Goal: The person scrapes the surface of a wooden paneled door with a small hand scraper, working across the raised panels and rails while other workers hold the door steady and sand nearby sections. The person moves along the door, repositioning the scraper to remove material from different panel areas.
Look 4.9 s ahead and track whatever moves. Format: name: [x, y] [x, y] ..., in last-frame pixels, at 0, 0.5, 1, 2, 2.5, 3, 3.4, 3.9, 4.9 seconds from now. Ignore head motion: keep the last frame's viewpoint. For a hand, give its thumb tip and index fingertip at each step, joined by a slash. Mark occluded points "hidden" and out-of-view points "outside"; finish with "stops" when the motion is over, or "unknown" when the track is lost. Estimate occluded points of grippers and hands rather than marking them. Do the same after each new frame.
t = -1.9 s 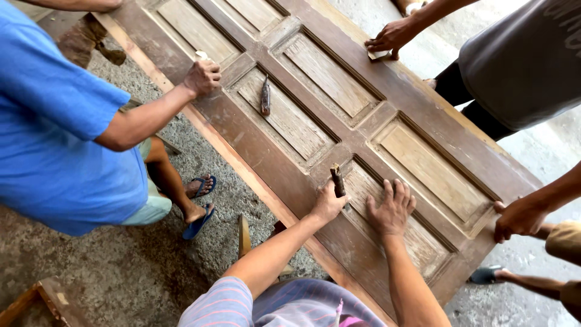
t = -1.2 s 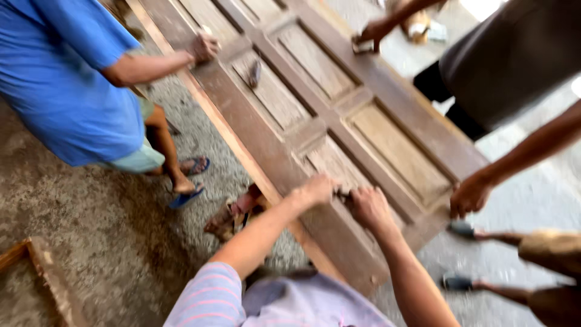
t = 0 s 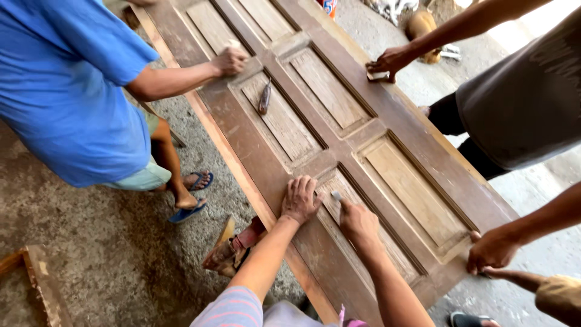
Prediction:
left hand: [323, 193]/[315, 181] [326, 196]/[313, 180] [325, 195]/[313, 178] [325, 195]/[311, 177] [325, 197]/[311, 181] [326, 198]/[312, 181] [342, 188]/[348, 181] [443, 249]/[458, 247] [321, 188]/[310, 173]

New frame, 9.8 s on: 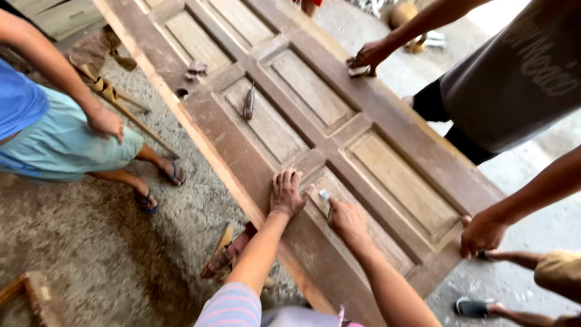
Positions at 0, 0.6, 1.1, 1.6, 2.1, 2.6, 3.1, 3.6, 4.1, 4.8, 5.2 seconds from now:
dark-handled chisel scraper: [327, 198] [328, 195] [323, 189] [327, 194] [325, 190] [324, 188] [326, 195] [327, 191] [327, 189] [323, 184] [329, 196]

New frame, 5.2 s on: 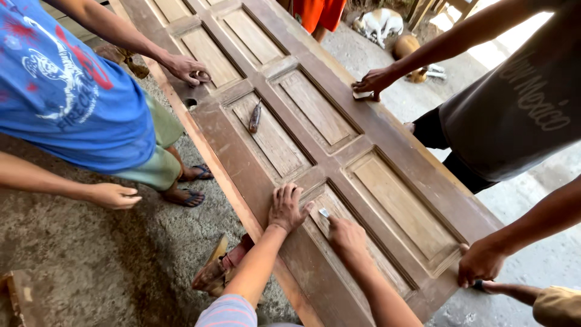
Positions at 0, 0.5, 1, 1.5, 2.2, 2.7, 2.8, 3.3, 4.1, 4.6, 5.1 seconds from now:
dark-handled chisel scraper: [328, 216] [321, 207] [330, 221] [321, 204] [328, 197] [358, 265] [363, 268] [311, 265] [284, 261] [309, 269] [308, 267]
left hand: [313, 202]/[301, 188] [312, 204]/[300, 189] [313, 206]/[301, 190] [312, 207]/[300, 193] [312, 208]/[299, 194] [316, 233]/[306, 208] [319, 250]/[312, 231] [277, 276]/[282, 264] [286, 261]/[289, 248] [307, 280]/[305, 260] [313, 279]/[310, 257]
right hand: [331, 220]/[328, 217] [329, 220]/[326, 216] [331, 224]/[328, 217] [332, 224]/[328, 216] [335, 212]/[331, 207] [355, 270]/[362, 253] [360, 276]/[367, 260] [308, 280]/[317, 257] [270, 295]/[278, 264] [314, 279]/[311, 259] [319, 266]/[318, 259]

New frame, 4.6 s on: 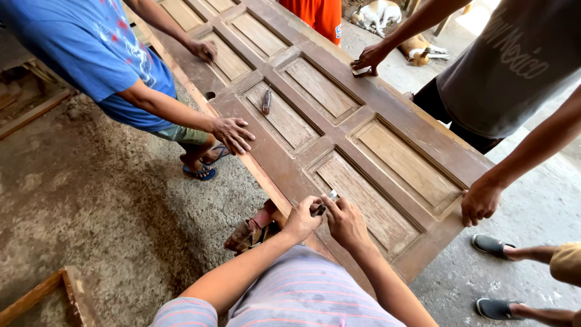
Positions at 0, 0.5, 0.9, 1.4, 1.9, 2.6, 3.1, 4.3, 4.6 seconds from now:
dark-handled chisel scraper: [322, 206] [322, 206] [309, 190] [298, 161] [314, 159] stops
left hand: [322, 216]/[319, 202] [326, 212]/[323, 197] [318, 196]/[318, 184] [307, 161]/[305, 159] [320, 160]/[318, 159] stops
right hand: [328, 213]/[323, 196] [331, 206]/[331, 201] [319, 193]/[319, 185] [340, 161]/[360, 149] stops

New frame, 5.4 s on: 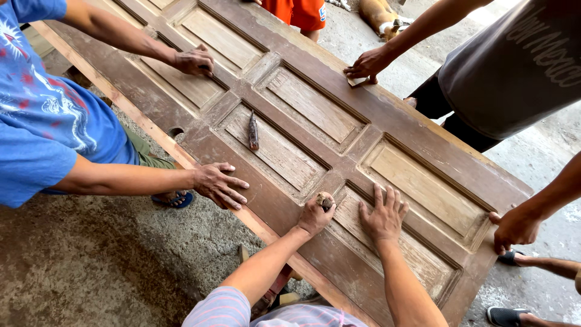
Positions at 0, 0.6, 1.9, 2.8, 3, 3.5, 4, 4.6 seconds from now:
dark-handled chisel scraper: [325, 203] [325, 203] [325, 199] [326, 198] [325, 197] [325, 196] [332, 186] [323, 191]
left hand: [334, 205]/[330, 200] [335, 204]/[331, 200] [336, 201]/[330, 196] [336, 199]/[331, 194] [336, 199]/[331, 194] [336, 198]/[332, 195] [340, 187]/[336, 183] [331, 192]/[328, 189]

